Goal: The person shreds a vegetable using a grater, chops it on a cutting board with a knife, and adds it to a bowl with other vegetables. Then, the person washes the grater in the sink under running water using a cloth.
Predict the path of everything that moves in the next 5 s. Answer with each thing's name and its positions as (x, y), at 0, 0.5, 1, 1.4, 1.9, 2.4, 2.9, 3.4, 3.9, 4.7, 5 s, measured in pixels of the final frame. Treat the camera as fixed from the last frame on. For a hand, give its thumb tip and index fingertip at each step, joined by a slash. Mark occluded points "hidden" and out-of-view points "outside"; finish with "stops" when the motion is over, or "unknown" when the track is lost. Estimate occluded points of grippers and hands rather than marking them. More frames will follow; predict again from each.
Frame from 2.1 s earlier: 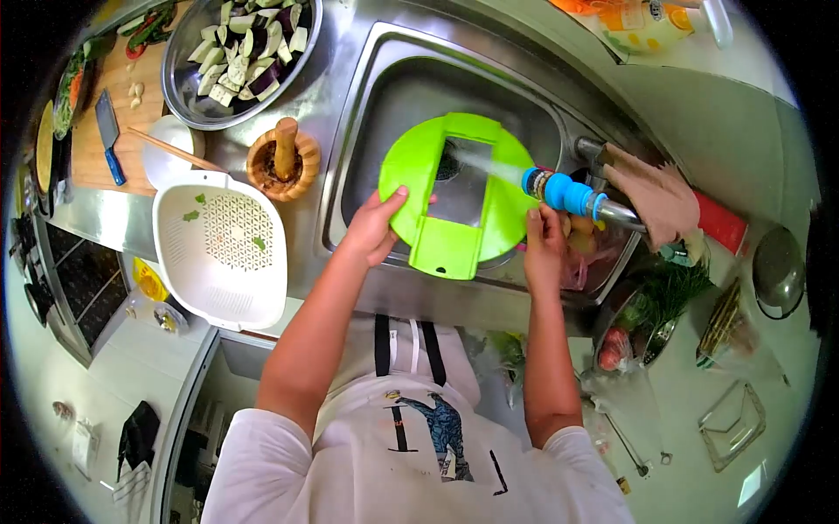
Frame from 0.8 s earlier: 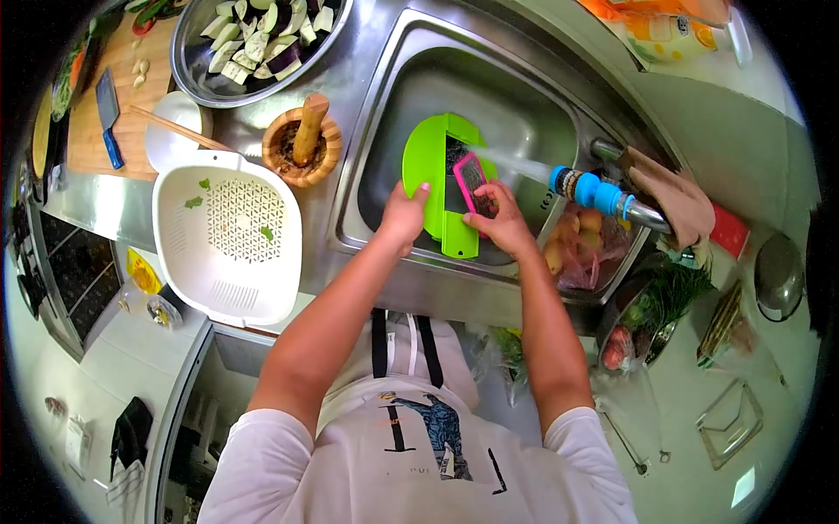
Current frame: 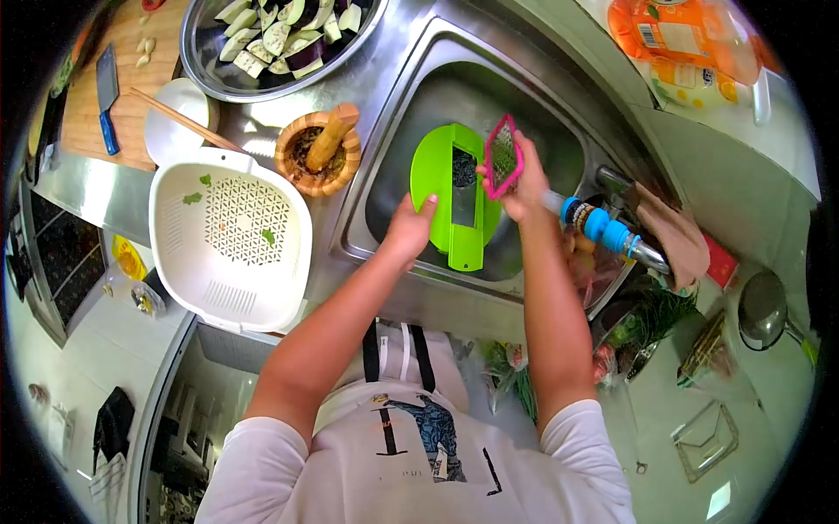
round green grater base: (454, 191) (446, 189) (447, 188) (439, 177) (470, 170) (499, 190) (485, 201) (482, 218) (471, 230) (464, 242) (483, 251)
pink-framed grater blade insert: (502, 157) (474, 183) (467, 165) (455, 171) (481, 161) (510, 181) (497, 193) (494, 210) (481, 219) (474, 228) (489, 239)
left hand: (434, 194)/(434, 189) (425, 187)/(433, 195) (427, 185)/(435, 195) (447, 196)/(436, 194) (465, 183)/(456, 176) (485, 193)/(479, 180) (477, 212)/(464, 198) (487, 247)/(464, 222) (469, 240)/(444, 227) (466, 247)/(450, 238) (468, 262)/(452, 256)
right hand: (518, 133)/(499, 140) (463, 193)/(486, 182) (453, 172)/(477, 162) (465, 172)/(471, 159) (507, 165)/(507, 165) (593, 228)/(586, 226) (600, 236)/(599, 226) (510, 240)/(478, 239) (492, 243)/(485, 233) (491, 249)/(482, 235) (509, 260)/(506, 247)

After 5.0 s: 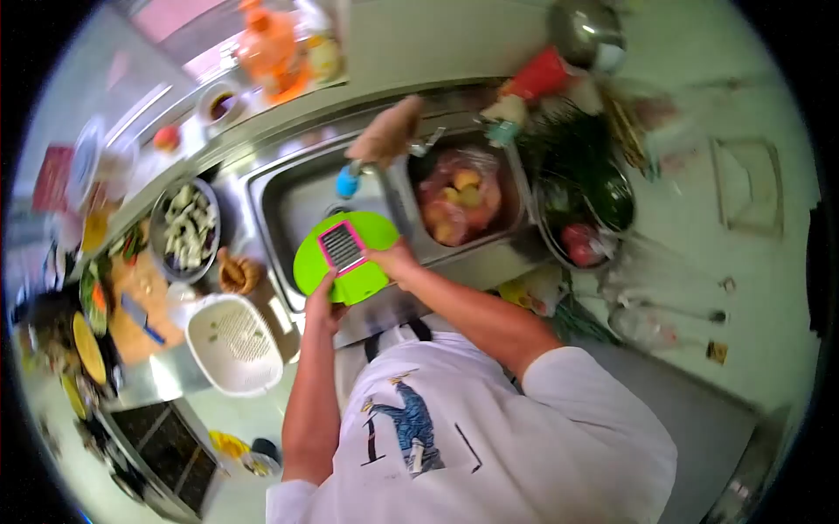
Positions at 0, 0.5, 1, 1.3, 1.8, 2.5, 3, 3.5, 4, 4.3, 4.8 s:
round green grater base: (346, 255) (358, 280) (356, 278) (345, 265) (351, 274) (348, 271) (322, 247) (268, 271) (249, 290) (267, 290) (265, 296)
pink-framed grater blade insert: (342, 246) (356, 271) (353, 270) (341, 257) (348, 266) (345, 260) (321, 236) (273, 262) (273, 300) (270, 264) (282, 291)
beige cloth: (388, 131) (388, 131) (388, 131) (388, 131) (388, 131) (388, 131) (388, 131) (375, 163) (266, 235) (285, 272) (220, 198)
left hand: (334, 268)/(337, 272) (335, 280)/(341, 290) (334, 277)/(343, 288) (325, 277)/(331, 284) (328, 279)/(337, 287) (331, 274)/(335, 283) (311, 263)/(310, 255) (271, 294)/(263, 285) (252, 317)/(245, 299) (265, 318)/(257, 300) (262, 322)/(251, 301)
right hand: (362, 246)/(368, 241) (364, 273)/(371, 269) (362, 269)/(375, 264) (363, 258)/(385, 247) (358, 266)/(381, 260) (361, 261)/(370, 265) (381, 198)/(395, 203) (374, 182)/(391, 170) (239, 257)/(228, 213) (270, 308)/(257, 287) (227, 212)/(219, 193)

